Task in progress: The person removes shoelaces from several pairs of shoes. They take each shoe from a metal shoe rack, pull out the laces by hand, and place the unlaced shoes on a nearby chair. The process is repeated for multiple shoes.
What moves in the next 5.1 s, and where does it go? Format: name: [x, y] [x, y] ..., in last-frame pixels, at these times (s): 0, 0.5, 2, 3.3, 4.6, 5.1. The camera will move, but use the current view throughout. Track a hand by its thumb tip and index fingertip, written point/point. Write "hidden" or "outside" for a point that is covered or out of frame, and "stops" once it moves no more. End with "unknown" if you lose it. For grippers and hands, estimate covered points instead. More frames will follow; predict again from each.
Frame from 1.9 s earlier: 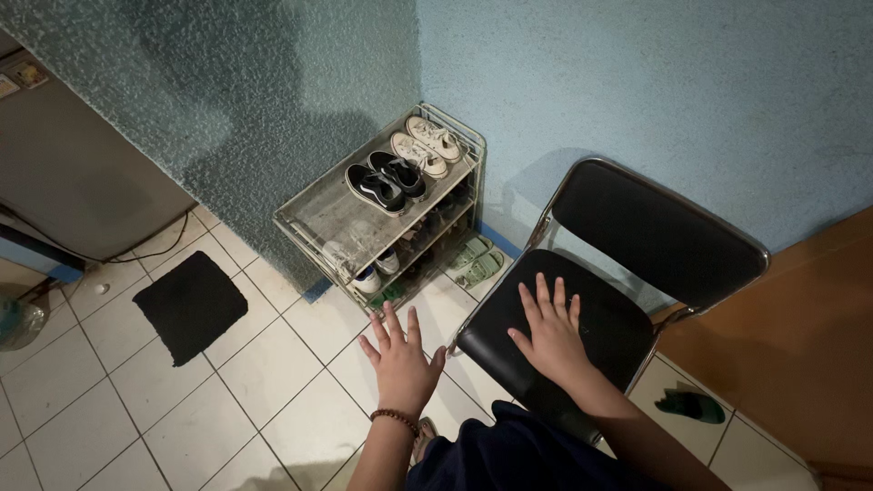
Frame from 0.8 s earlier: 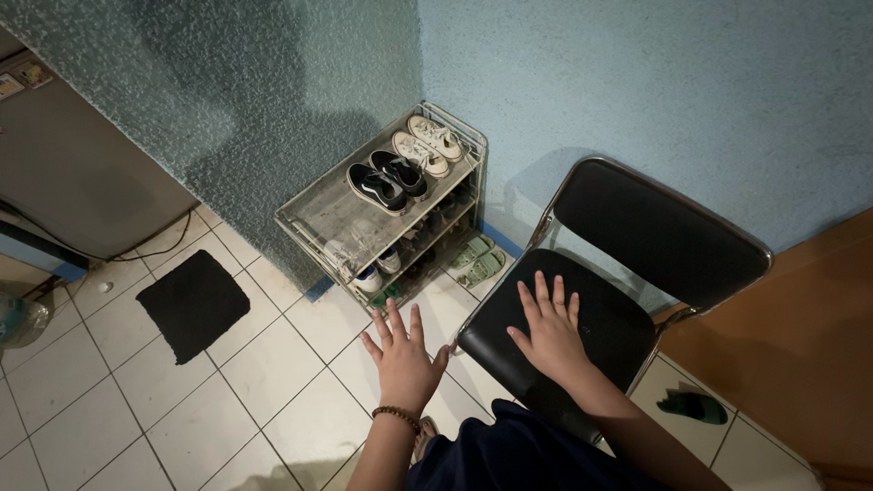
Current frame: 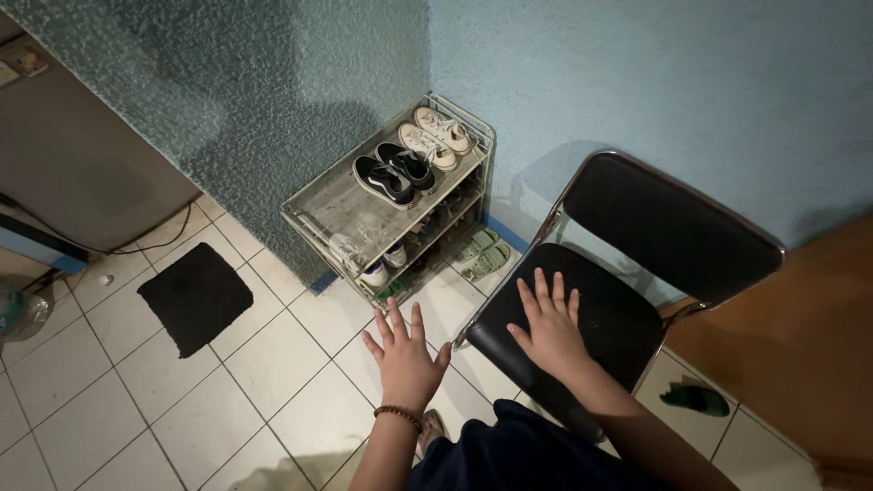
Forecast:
pair of black sneakers: [394, 175] [394, 175] [391, 181] [557, 353] [601, 349] [601, 349]
black sock: hidden hidden hidden hidden [625, 366] [625, 334]
left hand: [448, 346]/[412, 305] [378, 362]/[347, 319] [363, 290]/[346, 265] [441, 370]/[445, 334] [559, 412]/[546, 378] [606, 378]/[574, 338]
right hand: [510, 326]/[523, 280] [447, 335]/[458, 292] [402, 197]/[403, 181] [559, 378]/[567, 364] [617, 374]/[630, 369] [624, 336]/[620, 338]

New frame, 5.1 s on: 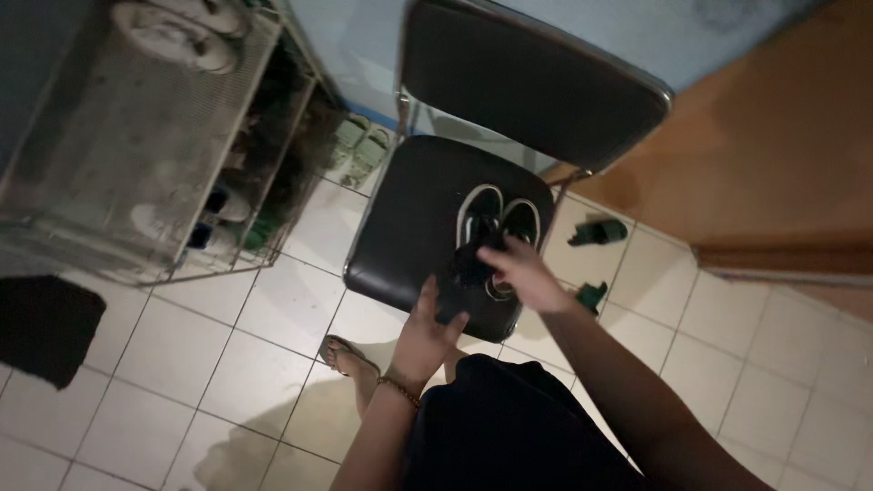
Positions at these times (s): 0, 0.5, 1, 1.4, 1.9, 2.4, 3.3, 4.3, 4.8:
black sock: [477, 259] [340, 352] outside outside outside hidden hidden hidden hidden
white canvas sneaker: [175, 40] [175, 40] [175, 40] [175, 40] [175, 40] [175, 40] [175, 40] [161, 57] [30, 117]
white shoelace: [172, 35] [172, 35] [172, 35] [172, 35] [172, 35] [172, 35] [172, 35] [172, 35] [87, 125]
left hand: [465, 317]/[427, 277] [363, 353]/[330, 347] outside outside outside [134, 473]/[96, 456] [82, 264]/[78, 262] [117, 160]/[111, 154] [78, 163]/[83, 182]
right hand: [483, 253]/[483, 249] [379, 320]/[370, 298] [274, 403]/[273, 398] outside outside [166, 377]/[166, 377] [181, 162]/[184, 164] [215, 91]/[214, 85] [104, 172]/[96, 159]

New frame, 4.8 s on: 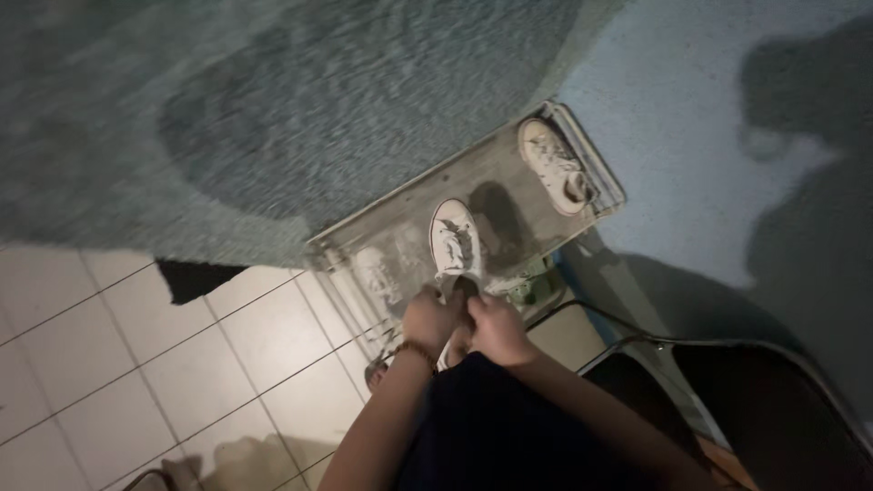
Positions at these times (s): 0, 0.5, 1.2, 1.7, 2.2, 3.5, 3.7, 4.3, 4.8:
white canvas sneaker: [457, 250] [402, 294] [367, 349] [416, 313] [412, 317] [353, 332] [344, 340] [370, 350] [388, 348]
white shoelace: [457, 243] [408, 284] [408, 315] [407, 330] [407, 345] [425, 339] [373, 318] [414, 343] [402, 322]
left hand: [455, 296]/[435, 297] [363, 355]/[354, 357] [325, 413]/[316, 403] [397, 348]/[409, 348] [414, 335]/[428, 340] [307, 384]/[340, 347] [288, 396]/[336, 353] [330, 393]/[367, 352] [339, 388]/[381, 357]
right hand: [470, 321]/[475, 313] [384, 360]/[411, 338] [397, 356]/[399, 360] [407, 413]/[398, 415] [419, 430]/[411, 438] [449, 371]/[453, 373] [444, 379]/[449, 371] [397, 356]/[387, 340] [394, 380]/[389, 369]

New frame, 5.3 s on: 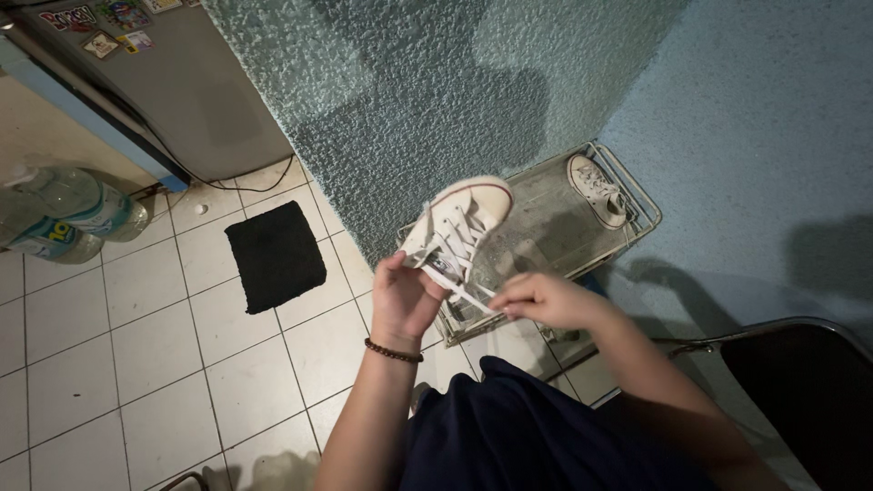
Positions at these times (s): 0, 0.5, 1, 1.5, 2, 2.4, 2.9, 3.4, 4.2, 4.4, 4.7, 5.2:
white canvas sneaker: [452, 237] [450, 222] [451, 241] [443, 243] [458, 250] [467, 252] [449, 238] [456, 249] [446, 238] [428, 230] [458, 229] [443, 238]
white shoelace: [467, 291] [465, 257] [471, 242] [491, 220] [503, 205] [499, 240] [496, 243] [463, 252] [461, 261] [428, 239] [445, 239] [489, 245]
left hand: [401, 252]/[433, 231] [405, 249]/[429, 220] [439, 267]/[451, 256] [446, 258]/[454, 243] [442, 254]/[460, 251] [439, 253]/[462, 248] [416, 244]/[434, 232] [439, 250]/[459, 244] [408, 247]/[428, 234] [392, 245]/[412, 228] [424, 251]/[446, 242] [409, 248]/[432, 229]
right hand: [505, 313]/[492, 313] [479, 274]/[478, 269] [484, 251]/[480, 253] [507, 216]/[511, 154] [544, 185]/[537, 150] [524, 220]/[508, 202] [524, 242]/[507, 227] [475, 251]/[466, 247] [489, 278]/[492, 275] [508, 260]/[507, 243] [447, 262]/[449, 249] [523, 240]/[527, 236]

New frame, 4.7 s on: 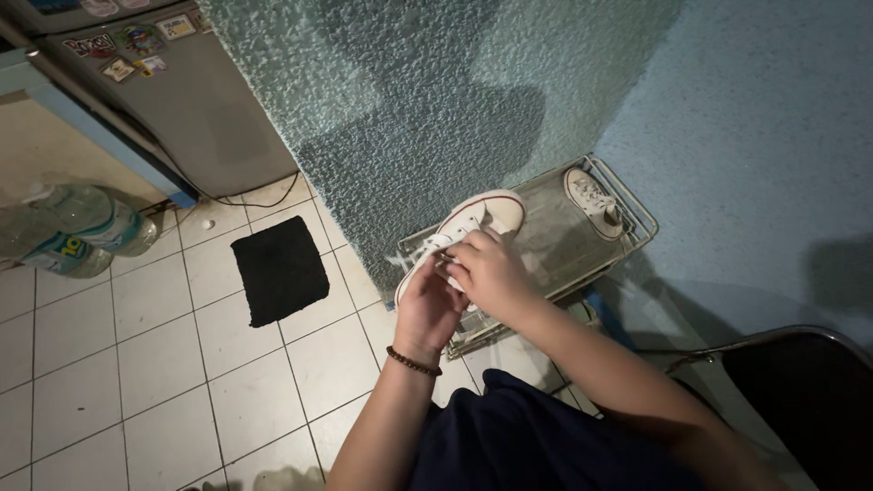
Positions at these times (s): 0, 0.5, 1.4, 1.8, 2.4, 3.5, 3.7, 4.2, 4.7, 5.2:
white canvas sneaker: [461, 236] [446, 244] [466, 236] [464, 241] [460, 249] [462, 218] [465, 217] [472, 245] [461, 235] [472, 245]
white shoelace: [447, 245] [492, 252] [477, 239] [490, 238] [478, 210] [519, 183] [490, 220] [489, 213] [529, 180] [477, 236]
left hand: [428, 257]/[448, 248] [412, 253]/[435, 235] [429, 245]/[453, 229] [442, 241]/[477, 238] [434, 245]/[471, 241] [416, 231]/[456, 229] [417, 226]/[458, 221] [454, 241]/[489, 240] [419, 235]/[451, 230] [453, 241]/[469, 250]
right hand: [449, 268]/[451, 255] [525, 248]/[529, 244] [482, 262]/[490, 251] [496, 209]/[494, 209] [488, 215]/[494, 219] [545, 172]/[538, 177] [487, 241]/[496, 233] [505, 192]/[500, 195] [607, 167]/[616, 160] [484, 252]/[493, 244]

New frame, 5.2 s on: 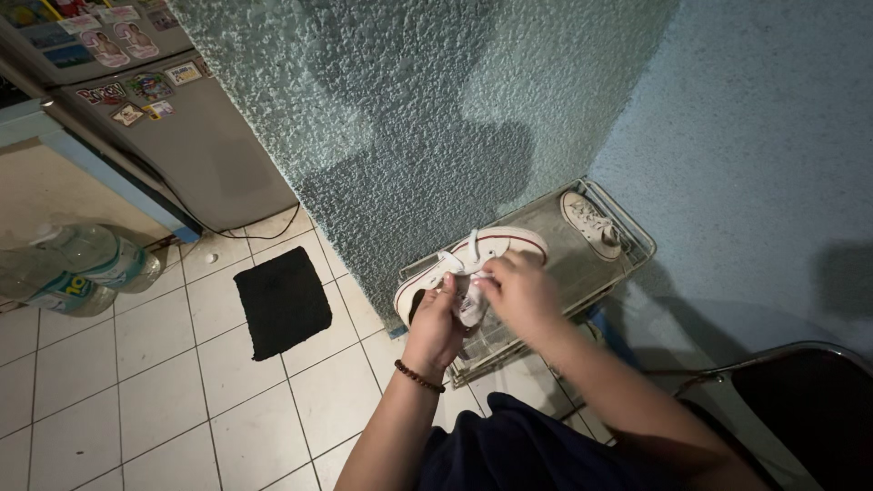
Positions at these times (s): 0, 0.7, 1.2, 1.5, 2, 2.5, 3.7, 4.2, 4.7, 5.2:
white canvas sneaker: [467, 274] [451, 259] [443, 255] [449, 252] [457, 264] [458, 266] [467, 272] [485, 301] [468, 275] [436, 259]
white shoelace: [471, 266] [455, 254] [454, 258] [455, 280] [472, 257] [485, 239] [483, 258] [502, 220] [477, 261] [475, 274]
left hand: [448, 272]/[464, 279] [424, 258]/[453, 250] [413, 253]/[441, 242] [417, 251]/[448, 240] [431, 261]/[461, 254] [432, 262]/[454, 257] [439, 267]/[465, 260] [463, 285]/[488, 285] [445, 272]/[471, 266] [406, 252]/[435, 241]
right hand: [478, 281]/[487, 272] [459, 284]/[468, 284] [461, 286]/[471, 281] [465, 317]/[470, 315] [476, 272]/[485, 272] [502, 240]/[506, 223] [487, 277]/[499, 274] [520, 162]/[515, 155] [481, 273]/[491, 266] [502, 302]/[508, 300]

